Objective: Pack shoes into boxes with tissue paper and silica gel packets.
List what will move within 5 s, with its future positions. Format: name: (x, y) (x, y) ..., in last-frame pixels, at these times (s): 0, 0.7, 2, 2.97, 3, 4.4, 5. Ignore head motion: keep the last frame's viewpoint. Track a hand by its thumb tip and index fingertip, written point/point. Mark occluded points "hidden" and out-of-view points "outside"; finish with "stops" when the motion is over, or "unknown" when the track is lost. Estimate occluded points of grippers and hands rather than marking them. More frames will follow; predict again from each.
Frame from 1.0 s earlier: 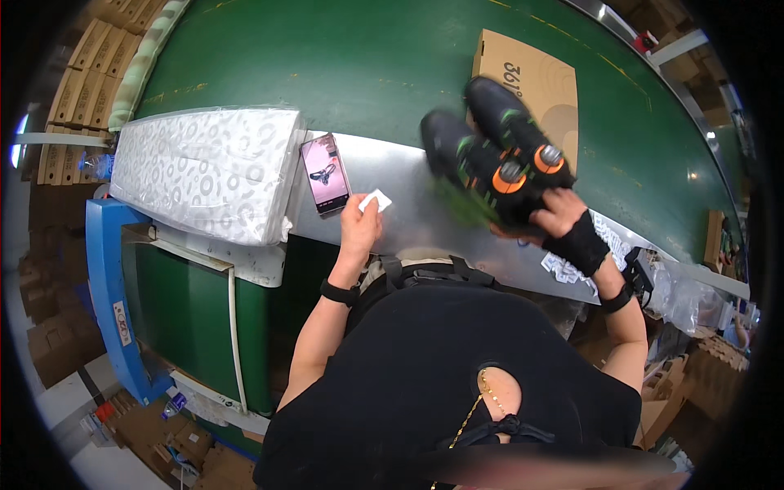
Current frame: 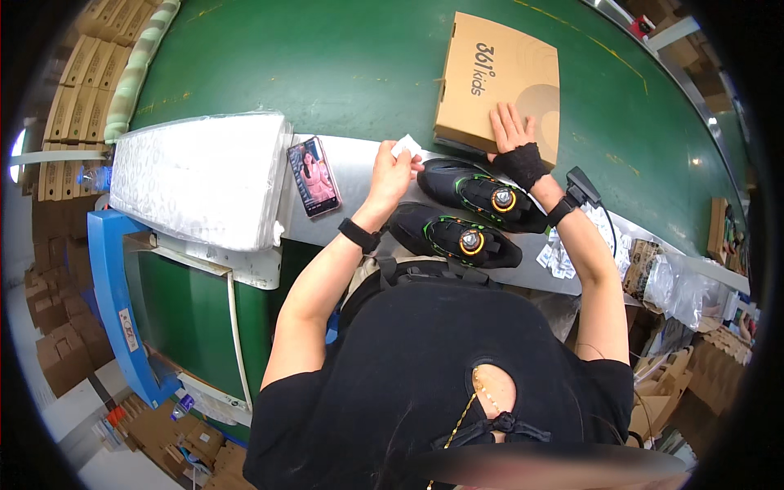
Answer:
brown cardboard shoe box: (499, 88) (484, 75) (480, 105) stops
black and green sneaker: (454, 238) (454, 238) (454, 238) (454, 238) (454, 238) (454, 238) (450, 209)
small white silica gel packet: (407, 147) (476, 91) (411, 110) (411, 110) (411, 110) (411, 110) hidden
patterned white tissue paper sheet: (196, 175) (196, 175) (193, 176) (192, 187) (188, 189) (511, 72) (490, 66)
left hand: (407, 150)/(403, 146) (475, 99)/(475, 81) (234, 181)/(224, 176) (170, 201)/(174, 202) (156, 205)/(161, 206) (350, 82)/(340, 106) (386, 102)/(392, 115)
right hand: (495, 154)/(494, 112) (512, 152)/(538, 111) (537, 222)/(544, 210) (573, 195)/(568, 193) (578, 190)/(574, 187) (625, 185)/(649, 194) (496, 244)/(508, 235)

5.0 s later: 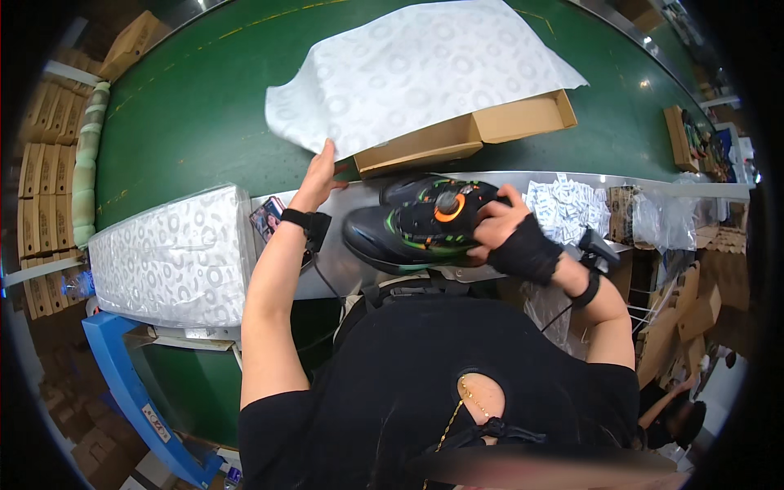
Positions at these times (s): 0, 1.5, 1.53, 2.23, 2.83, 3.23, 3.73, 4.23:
brown cardboard shoe box: (463, 135) (463, 135) (463, 135) (463, 135) (409, 82) (366, 96) (367, 91) (367, 116)
black and green sneaker: (416, 190) (451, 194) (449, 195) (344, 107) (378, 93) hidden hidden hidden
patterned white tissue paper sheet: (423, 73) (412, 88) (412, 88) (412, 88) (412, 88) hidden hidden hidden
left hand: (331, 139)/(340, 149) (452, 210)/(437, 162) (450, 226)/(437, 168) (337, 111)/(343, 111) (376, 89)/(380, 110) (321, 126)/(325, 138) (326, 117)/(340, 120) (285, 128)/(325, 125)
right hand: (476, 251)/(485, 238) (469, 222)/(465, 176) (467, 220)/(463, 173) (488, 128)/(486, 117) (468, 130)/(469, 132) (433, 136)/(406, 115) (440, 125)/(408, 105) (441, 81)/(407, 48)

